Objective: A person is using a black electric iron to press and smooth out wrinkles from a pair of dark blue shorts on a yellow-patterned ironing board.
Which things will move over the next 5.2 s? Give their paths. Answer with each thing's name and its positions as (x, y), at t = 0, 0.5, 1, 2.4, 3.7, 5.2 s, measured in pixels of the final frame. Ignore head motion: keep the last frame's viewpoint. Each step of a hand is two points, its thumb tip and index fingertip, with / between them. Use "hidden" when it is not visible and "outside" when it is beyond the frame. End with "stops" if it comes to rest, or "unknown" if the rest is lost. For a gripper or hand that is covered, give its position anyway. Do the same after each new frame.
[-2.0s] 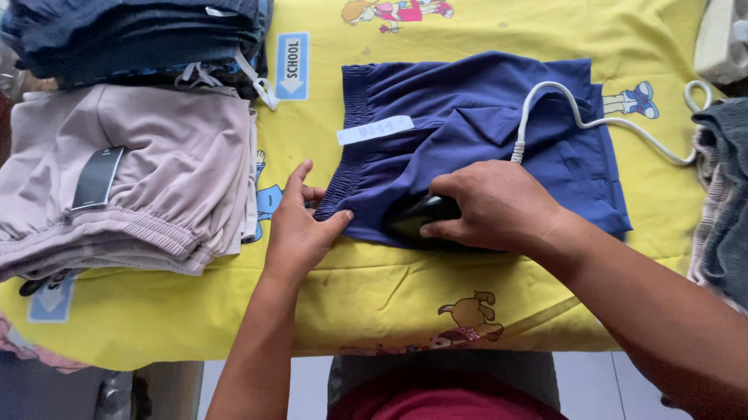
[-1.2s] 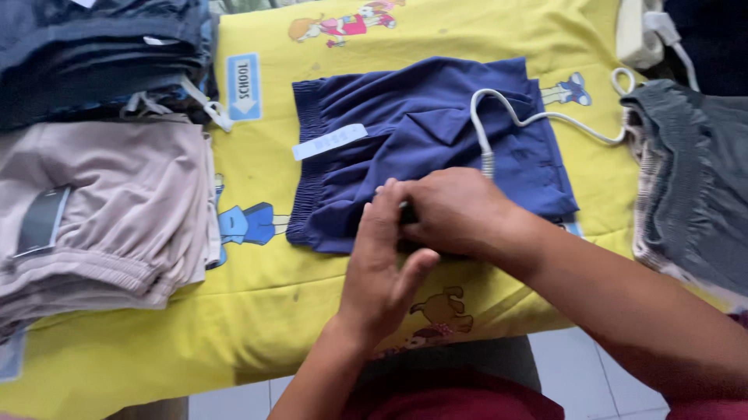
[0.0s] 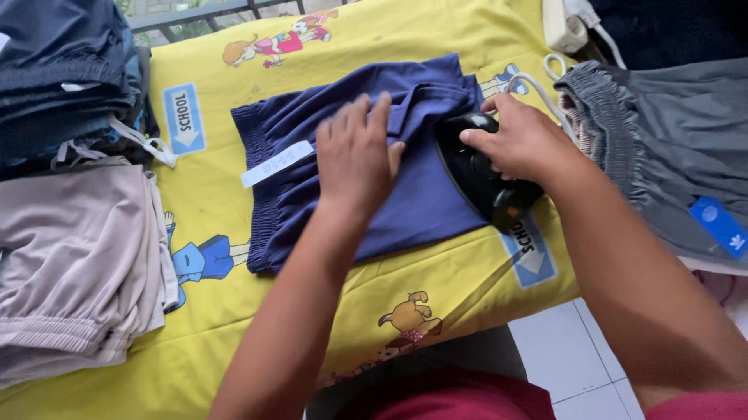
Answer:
black electric iron: (489, 167) (487, 149) (477, 144) (500, 187) (467, 153) (453, 110)
dark blue shorts: (368, 175) (380, 167) (375, 180) (385, 178) (370, 176) (386, 166)
left hand: (400, 150)/(385, 96) (375, 100)/(353, 111) (441, 239)/(429, 242) (438, 61)/(424, 75) (410, 87)/(407, 78) (314, 106)/(296, 79)
right hand: (466, 141)/(484, 115) (457, 105)/(457, 86) (456, 97)/(466, 80) (481, 179)/(484, 152) (446, 129)/(453, 105) (431, 89)/(450, 75)

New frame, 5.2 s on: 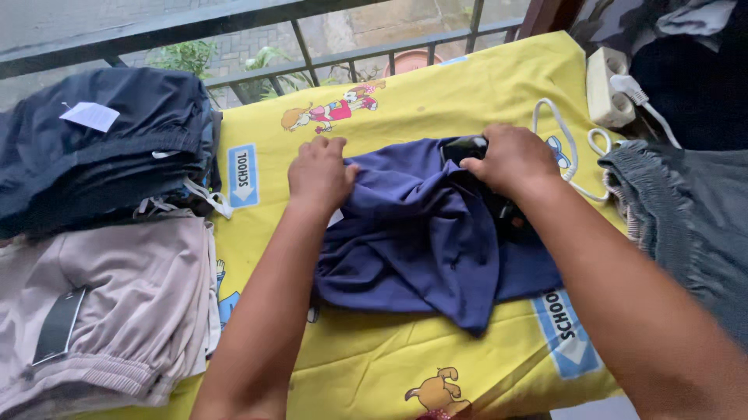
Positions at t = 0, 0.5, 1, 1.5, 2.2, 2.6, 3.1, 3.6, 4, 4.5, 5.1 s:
black electric iron: (489, 187) (498, 201) (418, 177) (366, 163) (374, 164) (360, 161) (353, 159) (530, 138) (558, 115) stops
dark blue shorts: (421, 228) (417, 232) (413, 233) (402, 236) (402, 237) (398, 234) (400, 236) (405, 234) (389, 224) (405, 228) (408, 228)
left hand: (357, 168)/(342, 144) (328, 172)/(333, 156) (374, 224)/(369, 225) (297, 199)/(267, 168) (280, 176)/(292, 181) (265, 179)/(270, 179) (289, 186)/(273, 172) (286, 183)/(261, 168) (413, 263)/(404, 240) (513, 289)/(491, 275) (509, 276)/(498, 261)
right hand: (468, 162)/(488, 148) (465, 197)/(469, 169) (396, 179)/(397, 155) (342, 171)/(348, 148) (357, 171)/(357, 147) (347, 162)/(350, 140) (341, 163)/(344, 141) (504, 120)/(523, 101) (458, 138)/(474, 120) (490, 127)/(493, 128) (479, 145)/(492, 140)

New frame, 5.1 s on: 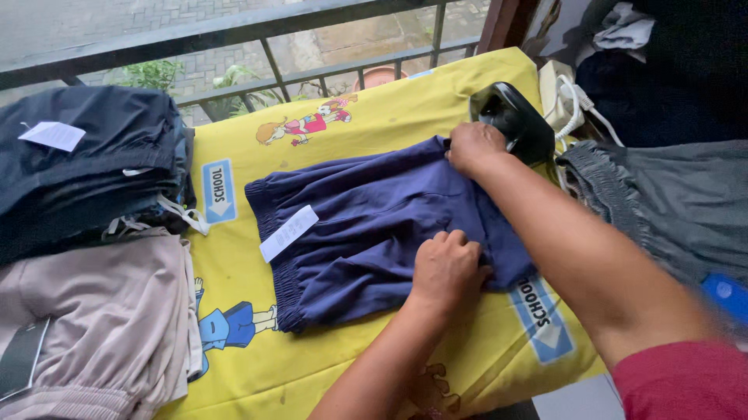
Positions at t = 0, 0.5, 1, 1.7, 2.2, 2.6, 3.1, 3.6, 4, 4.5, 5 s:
black electric iron: (514, 120) (514, 120) (514, 120) (514, 120) (514, 120) (514, 120) (503, 124) (502, 117) (460, 216) (459, 208) (464, 193)
dark blue shorts: (386, 231) (396, 227) (398, 227) (383, 190) (370, 196) (374, 212) (381, 240) (382, 237) (378, 240) (369, 240) (381, 238)
left hand: (483, 271)/(472, 258) (522, 276)/(506, 259) (510, 266)/(493, 257) (252, 159)/(265, 146) (268, 256)/(281, 242) (275, 291)/(281, 273) (259, 190)/(253, 244) (272, 200)/(264, 174) (288, 216)/(249, 211) (280, 316)/(233, 280) (277, 313)/(246, 280)
right hand: (447, 152)/(459, 146) (472, 139)/(469, 124) (473, 145)/(462, 133) (451, 107)/(445, 95) (477, 198)/(467, 196) (489, 230)/(477, 229) (486, 107)/(505, 90) (494, 80)/(507, 69) (439, 185)/(433, 163) (441, 293)/(443, 239) (448, 179)/(456, 155)

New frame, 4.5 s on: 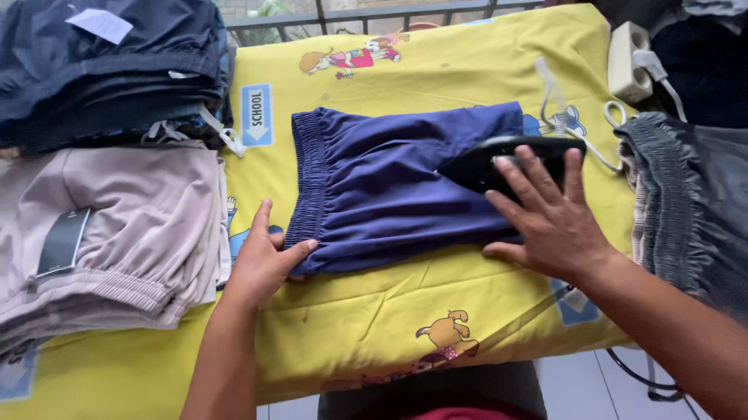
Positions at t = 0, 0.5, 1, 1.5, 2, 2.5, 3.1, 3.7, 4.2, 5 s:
black electric iron: (512, 163) (514, 152) (589, 70) (590, 93) (590, 93) (590, 93) (590, 93) (590, 93) (523, 125) (484, 190)
dark blue shorts: (409, 187) (420, 187) (420, 188) (415, 189) (409, 212) (418, 212) (405, 186) stops
left hand: (313, 246)/(268, 207) (309, 245)/(280, 211) (314, 245)/(290, 205) (312, 240)/(286, 207) (301, 279)/(287, 245) (314, 122)/(307, 120) (380, 154)/(364, 121) (451, 228)/(430, 163) (454, 239)/(423, 171) (445, 250)/(413, 175)
right hand: (479, 246)/(491, 193) (503, 134)/(514, 111) (618, 59)/(628, 66) (508, 248)/(512, 201) (530, 253)/(522, 245) (465, 153)/(461, 137) (404, 164)/(416, 117) (626, 95)/(697, 81) (499, 95)/(535, 89) (459, 190)/(462, 164)

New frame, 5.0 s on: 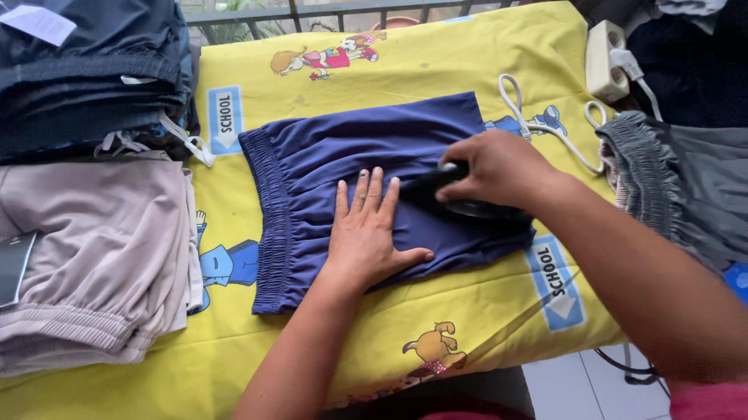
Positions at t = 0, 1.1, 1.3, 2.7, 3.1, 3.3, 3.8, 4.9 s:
black electric iron: (467, 196) (377, 255) (357, 252) (303, 173) (336, 161) (372, 138) (456, 123) (500, 232)
left hand: (431, 259)/(395, 182) (259, 253)/(251, 208) (214, 256)/(235, 209) (329, 260)/(282, 220) (328, 263)/(286, 222) (329, 263)/(285, 221) (329, 263)/(288, 222) (321, 261)/(283, 220)
right hand: (443, 197)/(445, 170) (360, 269)/(349, 233) (334, 267)/(326, 230) (269, 157)/(297, 133) (301, 146)/(324, 122) (343, 116)/(365, 96) (428, 103)/(451, 89) (481, 239)/(482, 205)

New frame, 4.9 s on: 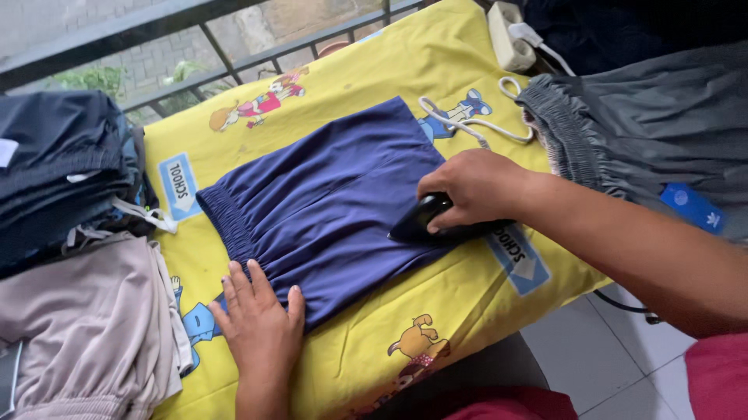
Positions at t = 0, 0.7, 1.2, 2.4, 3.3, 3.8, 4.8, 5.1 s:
black electric iron: (450, 219) (481, 188) (503, 174) (369, 258) (362, 280) (428, 212) (423, 162) (421, 162)
dark blue shorts: (339, 208) (336, 223) (346, 217) (316, 223) (311, 228) (311, 228) (345, 213) (338, 222)
left hand: (296, 292)/(249, 264) (426, 244)/(421, 243) (301, 184)/(287, 172) (288, 344)/(294, 335) (341, 314)/(296, 259) (443, 296)/(401, 242) (304, 226)/(297, 244) (401, 276)/(375, 291)
right hand: (432, 230)/(426, 199) (456, 164)/(483, 147) (472, 157)/(486, 128) (359, 267)/(341, 241) (318, 283)/(319, 272) (397, 202)/(411, 171) (394, 127)/(413, 120) (396, 131)/(412, 133)

